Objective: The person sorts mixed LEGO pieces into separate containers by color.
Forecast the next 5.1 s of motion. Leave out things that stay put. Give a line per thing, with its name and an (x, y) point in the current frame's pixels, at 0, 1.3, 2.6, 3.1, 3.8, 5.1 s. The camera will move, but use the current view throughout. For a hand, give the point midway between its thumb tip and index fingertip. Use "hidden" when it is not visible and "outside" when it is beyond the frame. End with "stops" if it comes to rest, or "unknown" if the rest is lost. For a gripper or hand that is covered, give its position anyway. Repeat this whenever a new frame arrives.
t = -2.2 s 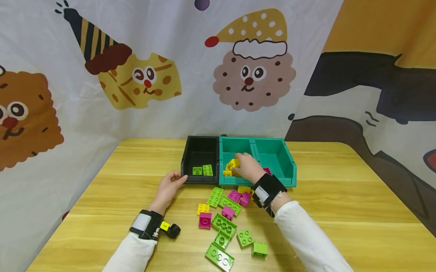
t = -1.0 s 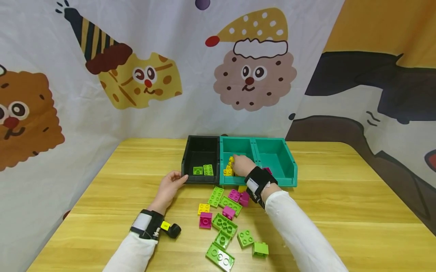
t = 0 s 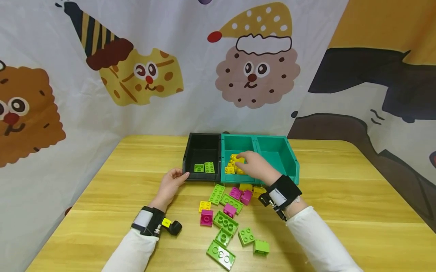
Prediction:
lime green square LEGO brick: (262, 247) (262, 247) (259, 246) (259, 241) (260, 236) (259, 219)
right hand: (238, 161) (256, 190) (259, 250) (261, 248) (260, 240) (258, 219)

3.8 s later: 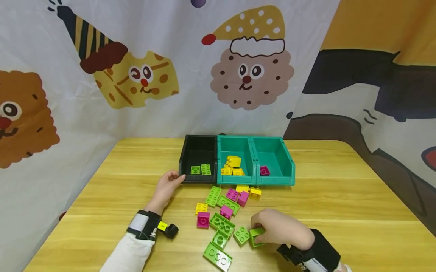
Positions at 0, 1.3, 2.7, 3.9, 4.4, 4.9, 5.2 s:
lime green square LEGO brick: (257, 237) (256, 220) (209, 154) (196, 170) stops
right hand: (256, 241) (254, 220) (209, 152) (196, 172) (197, 174) (194, 181) (197, 175)

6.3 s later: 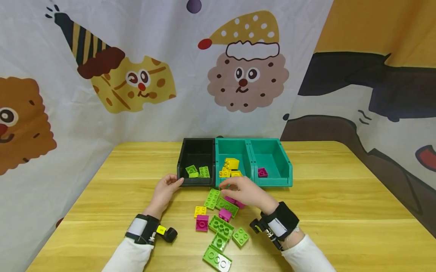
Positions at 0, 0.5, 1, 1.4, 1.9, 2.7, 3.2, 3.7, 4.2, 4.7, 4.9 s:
lime green square LEGO brick: (240, 237) (240, 237) (240, 237) (240, 237) (240, 237) (241, 238) (240, 241) (239, 234) (243, 220) (228, 196) (221, 186)
right hand: (222, 191) (230, 197) (234, 206) (238, 223) (238, 242) (239, 246) (239, 248) (238, 240) (241, 224) (228, 198) (221, 188)

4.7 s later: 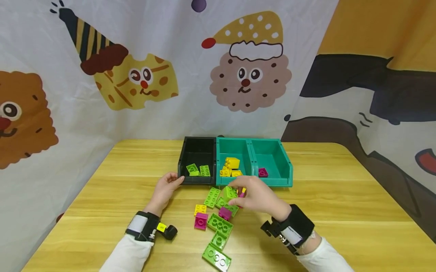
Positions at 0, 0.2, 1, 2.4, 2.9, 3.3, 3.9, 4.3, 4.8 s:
lime green square LEGO brick: (229, 195) (222, 185) (201, 165) (197, 172) stops
right hand: (229, 197) (222, 187) (203, 167) (205, 178) (204, 176) (220, 169) (244, 182) (250, 191) (250, 200)

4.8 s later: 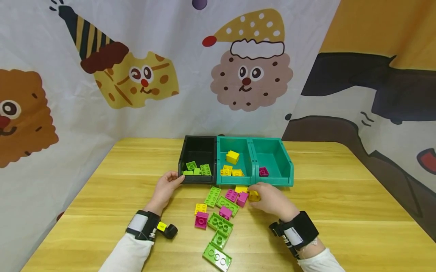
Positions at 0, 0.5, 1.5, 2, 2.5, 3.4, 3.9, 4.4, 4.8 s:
small yellow LEGO brick: (253, 196) (254, 197) (254, 195) (248, 181) (238, 160) (233, 164) hidden hidden hidden
right hand: (251, 199) (253, 201) (255, 197) (249, 181) (239, 161) (232, 166) (234, 169) (232, 165) (227, 171)

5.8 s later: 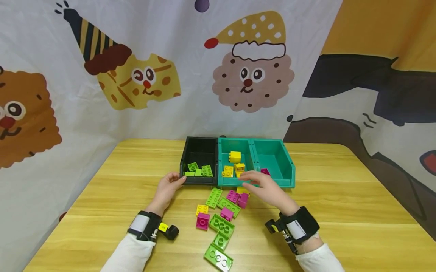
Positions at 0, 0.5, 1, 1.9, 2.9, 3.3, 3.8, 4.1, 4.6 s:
magenta LEGO brick: (243, 200) (243, 200) (243, 199) (243, 199) (259, 180) (270, 165) (276, 164) (272, 169) (271, 171)
right hand: (243, 182) (242, 188) (240, 198) (241, 201) (258, 180) (270, 166) (277, 165) (275, 169) (274, 171)

